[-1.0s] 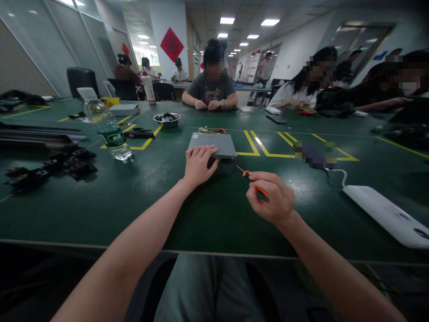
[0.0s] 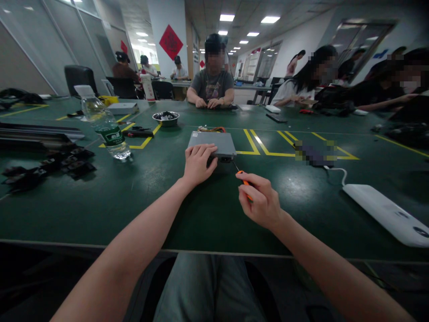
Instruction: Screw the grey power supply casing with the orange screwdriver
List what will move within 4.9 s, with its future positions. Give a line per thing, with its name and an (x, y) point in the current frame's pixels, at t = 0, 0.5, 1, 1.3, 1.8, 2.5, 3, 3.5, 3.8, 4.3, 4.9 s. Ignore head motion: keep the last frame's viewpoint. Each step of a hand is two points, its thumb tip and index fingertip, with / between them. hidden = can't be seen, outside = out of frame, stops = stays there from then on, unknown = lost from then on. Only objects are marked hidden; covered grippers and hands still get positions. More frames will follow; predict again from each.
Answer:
right hand: (241, 191)/(237, 189) (248, 183)/(246, 178) (245, 186)/(244, 182) (234, 195)/(235, 192) (242, 190)/(239, 190) (243, 188)/(243, 186) (239, 189)/(242, 189) (244, 187)/(240, 185) (245, 187)/(239, 187) (246, 186)/(240, 188) (243, 185)/(241, 184)

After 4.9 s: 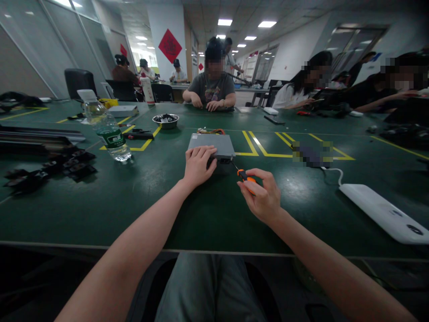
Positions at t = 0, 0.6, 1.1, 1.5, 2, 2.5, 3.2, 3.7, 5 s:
orange and black screwdriver: (243, 176) (240, 179) (243, 178) (235, 179) (232, 178) (229, 178) (234, 171) (232, 174) (231, 176)
right hand: (242, 186)/(240, 184) (240, 190)/(236, 194) (242, 189)/(239, 190) (235, 192)/(231, 193) (234, 191)/(227, 192) (230, 192)/(224, 191) (236, 181)/(234, 176) (234, 184)/(230, 180) (231, 188)/(227, 187)

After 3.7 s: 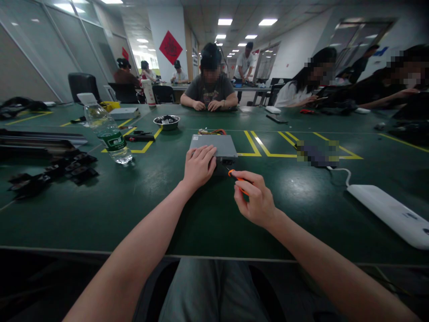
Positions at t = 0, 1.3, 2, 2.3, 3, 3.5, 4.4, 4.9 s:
orange and black screwdriver: (235, 177) (233, 179) (232, 181) (231, 182) (235, 181) (233, 181) (235, 181) (250, 180)
right hand: (237, 188)/(232, 184) (234, 192)/(229, 191) (233, 194)/(230, 192) (233, 194)/(229, 193) (237, 190)/(232, 188) (236, 192)/(231, 190) (237, 194)/(231, 192) (251, 188)/(251, 185)

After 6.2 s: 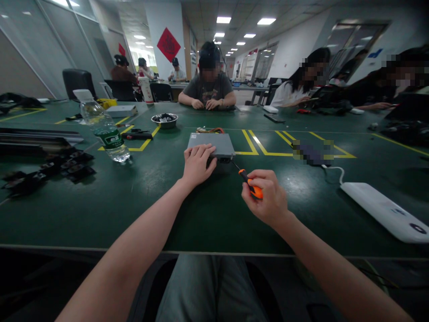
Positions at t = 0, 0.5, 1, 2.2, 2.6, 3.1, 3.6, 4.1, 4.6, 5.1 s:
right hand: (245, 186)/(248, 183) (249, 180)/(251, 174) (248, 182)/(247, 178) (247, 181)/(247, 178) (248, 181)/(248, 177) (246, 181)/(249, 174) (246, 181)/(248, 178) (246, 181)/(248, 177) (243, 184)/(246, 181) (241, 187)/(242, 186)

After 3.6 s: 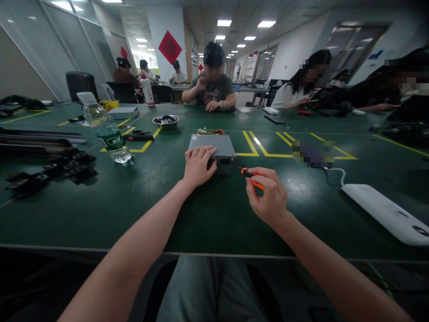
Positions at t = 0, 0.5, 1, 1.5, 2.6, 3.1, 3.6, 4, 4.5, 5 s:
orange and black screwdriver: (248, 175) (247, 176) (247, 176) (244, 178) (243, 180) (247, 179) (244, 180) (244, 182) (235, 182) (226, 186)
right hand: (247, 183)/(248, 179) (246, 183)/(248, 179) (243, 186)/(246, 182) (241, 189)/(243, 187) (241, 187)/(246, 183) (245, 185)/(249, 181) (243, 188)/(245, 188) (242, 192)/(243, 191) (236, 193)/(233, 191) (227, 199)/(221, 199)

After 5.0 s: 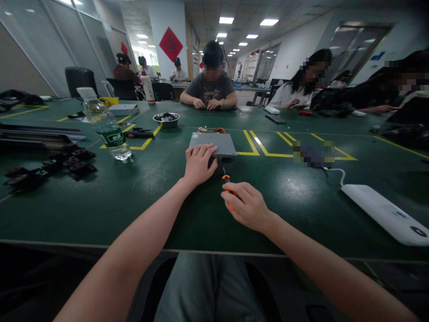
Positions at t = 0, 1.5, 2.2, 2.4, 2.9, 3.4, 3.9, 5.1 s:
orange and black screwdriver: (227, 184) (234, 175) stops
right hand: (228, 198)/(222, 197) (234, 188)/(233, 184) stops

